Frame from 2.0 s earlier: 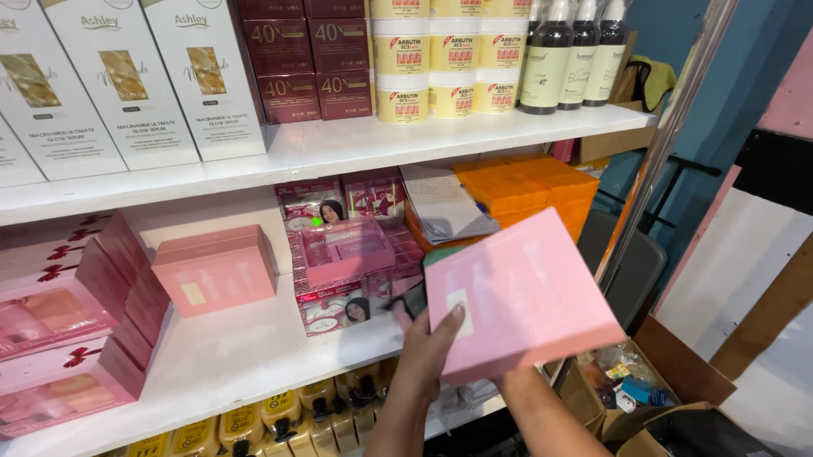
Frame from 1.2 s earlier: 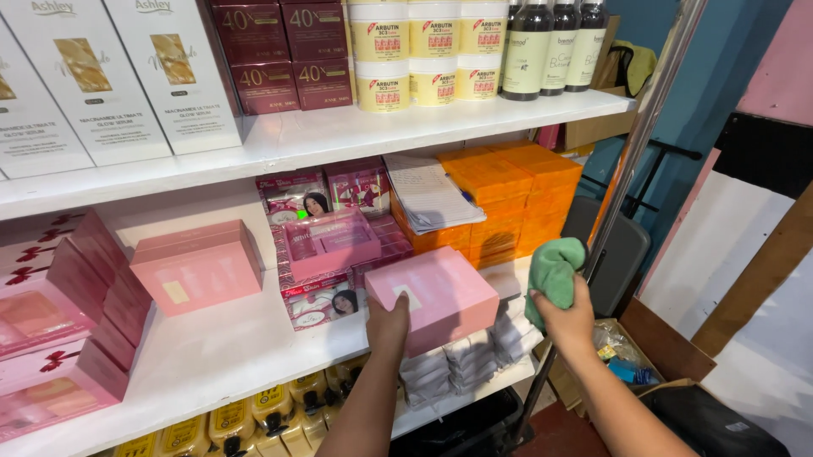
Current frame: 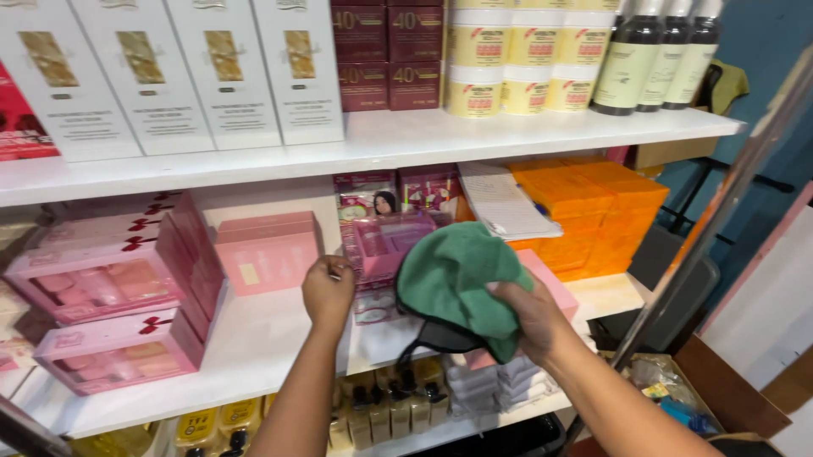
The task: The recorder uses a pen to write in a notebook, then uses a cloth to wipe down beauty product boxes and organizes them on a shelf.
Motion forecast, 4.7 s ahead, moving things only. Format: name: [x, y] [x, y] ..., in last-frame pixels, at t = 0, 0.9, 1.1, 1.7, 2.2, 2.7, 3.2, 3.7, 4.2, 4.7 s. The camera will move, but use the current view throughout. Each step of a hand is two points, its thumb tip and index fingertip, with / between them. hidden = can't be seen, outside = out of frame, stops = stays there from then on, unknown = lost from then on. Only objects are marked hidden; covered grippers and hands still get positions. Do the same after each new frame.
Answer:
pink product box: [268, 258] [281, 261] [284, 270] [374, 324] [531, 300] [553, 305] [561, 318] [551, 319] [524, 269] [518, 264]
green cloth: [460, 289] [391, 254] [393, 258] [432, 282] [632, 249] [713, 255] [645, 263] [614, 277] [563, 291] [565, 296]
left hand: [345, 268]/[344, 264] [284, 255]/[285, 236] [283, 262]/[279, 243] [348, 339]/[356, 289] [498, 303]/[453, 242] [532, 321]/[501, 281] [573, 338]/[537, 292] [575, 339]/[545, 296] [515, 299]/[498, 288] [509, 297]/[489, 277]
right hand: [494, 285]/[484, 259] [405, 259]/[411, 238] [410, 259]/[415, 239] [439, 316]/[451, 261] [604, 293]/[623, 233] [668, 296]/[734, 245] [628, 298]/[638, 246] [612, 317]/[631, 264] [541, 355]/[558, 310] [536, 361]/[548, 308]

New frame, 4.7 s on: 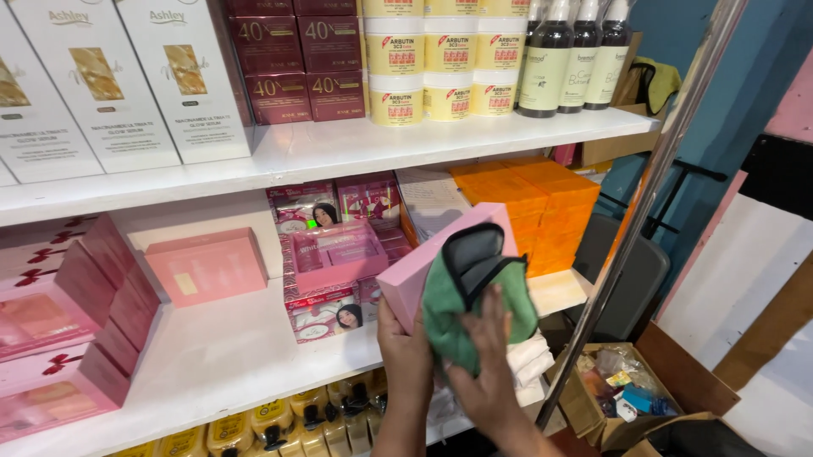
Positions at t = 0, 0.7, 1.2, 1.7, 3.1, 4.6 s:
pink product box: [434, 267] [440, 263] [463, 275] [468, 286] [433, 303] [447, 290]
green cloth: [476, 294] [496, 315] [581, 266] [580, 295] [469, 294] [521, 334]
left hand: [424, 299]/[409, 281] [383, 291]/[385, 276] [391, 300]/[400, 281] [437, 296]/[399, 297] [455, 301]/[484, 301] [406, 286]/[383, 281]
right hand: [452, 359]/[460, 307] [471, 348]/[507, 300] [550, 287]/[581, 255] [540, 324]/[560, 290] [467, 342]/[480, 278] [522, 331]/[519, 316]

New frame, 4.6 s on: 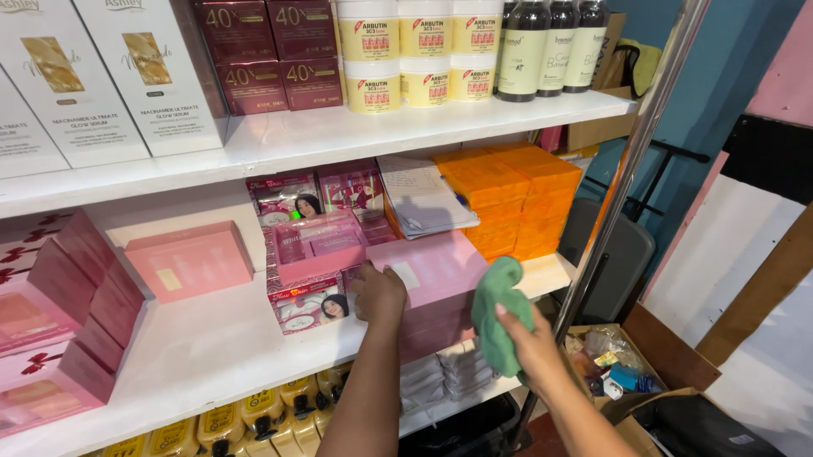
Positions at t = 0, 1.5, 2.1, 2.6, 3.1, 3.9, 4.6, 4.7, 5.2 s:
pink product box: [429, 272] [348, 286] stops
pink product box: [191, 261] [168, 251] [182, 263] [152, 279] [299, 281] [414, 248] [446, 315] [441, 313] [441, 330]
green cloth: [500, 311] [277, 256] [297, 250] [337, 250] [445, 237] [447, 310] [525, 243] [514, 249] [492, 274]
left hand: [389, 269]/[366, 265] [201, 274]/[186, 227] [192, 259]/[186, 246] [193, 294]/[183, 250] [322, 294]/[291, 226] [349, 297]/[386, 266] [456, 352]/[430, 303] [451, 353]/[432, 306] [430, 368]/[411, 307]
right hand: [501, 308]/[500, 295] [295, 234]/[289, 236] [314, 230]/[309, 229] [347, 261]/[353, 232] [419, 283]/[458, 215] [442, 374]/[441, 304] [484, 287]/[495, 225] [474, 300]/[485, 235] [489, 278]/[472, 255]

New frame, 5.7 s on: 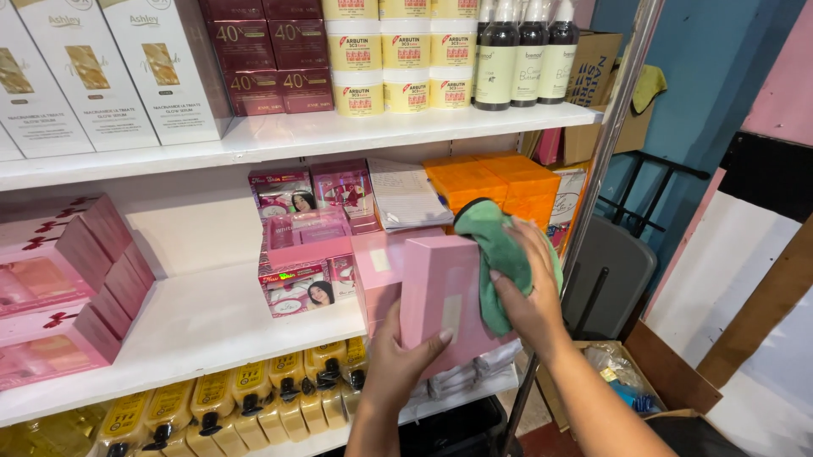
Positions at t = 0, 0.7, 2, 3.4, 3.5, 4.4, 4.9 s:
pink product box: [451, 300] [459, 252] [501, 270] [489, 307] [486, 314] [478, 256] [424, 282]
green cloth: [506, 260] [541, 265] [586, 270] [573, 246] [574, 250] [488, 333] [506, 314]
left hand: [451, 336]/[428, 297] [458, 296]/[447, 278] [447, 299]/[434, 291] [415, 307]/[436, 309] [416, 305]/[436, 308] [422, 284]/[440, 295] [383, 292]/[359, 278]
right hand: [493, 280]/[504, 234] [534, 275]/[524, 255] [592, 282]/[558, 262] [577, 264]/[580, 226] [578, 268]/[574, 223] [511, 280]/[479, 278] [506, 291]/[501, 279]

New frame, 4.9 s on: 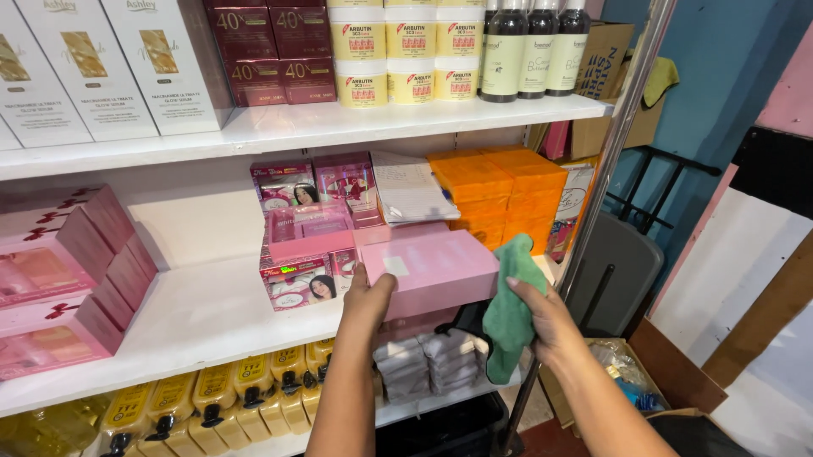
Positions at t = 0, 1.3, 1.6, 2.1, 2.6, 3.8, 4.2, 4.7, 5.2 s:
pink product box: [428, 272] [409, 231] [407, 228] [413, 232] [415, 230] [409, 238] stops
green cloth: [511, 305] [465, 270] [464, 263] [475, 268] [463, 291] [482, 257] [479, 256] [476, 256] [461, 258]
left hand: [387, 281]/[362, 267] [398, 273]/[359, 234] [406, 278]/[368, 225] [400, 288]/[370, 238] [410, 268]/[349, 224] [394, 185]/[381, 183] [393, 175]/[388, 163] [386, 179]/[385, 182] [386, 211]/[356, 179]
right hand: [512, 281]/[506, 269] [460, 259]/[476, 235] [449, 263]/[468, 229] [467, 267]/[500, 235] [454, 267]/[481, 245] [443, 257]/[444, 230] [439, 254]/[440, 227] stops

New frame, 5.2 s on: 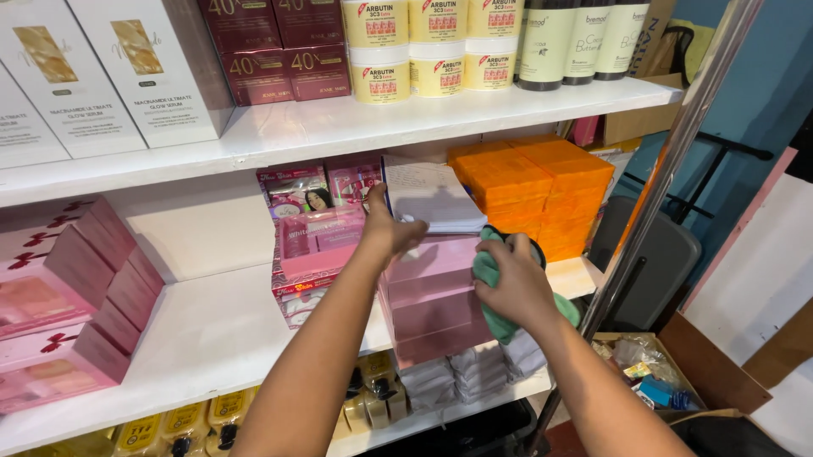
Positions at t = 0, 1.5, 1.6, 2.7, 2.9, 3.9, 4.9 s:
green cloth: [511, 286] [491, 375] [473, 394] [243, 347] [252, 300] [231, 311] [238, 355]
left hand: [420, 228]/[383, 191] [436, 352]/[360, 309] [414, 353]/[342, 313] [172, 370]/[167, 345] [157, 375]/[152, 341] [152, 370]/[141, 343] [176, 376]/[140, 350]
right hand: [478, 285]/[480, 247] [502, 345]/[510, 342] [483, 355]/[468, 358] [221, 375]/[225, 340] [228, 321]/[236, 292] [217, 329]/[214, 304] [224, 378]/[218, 350]

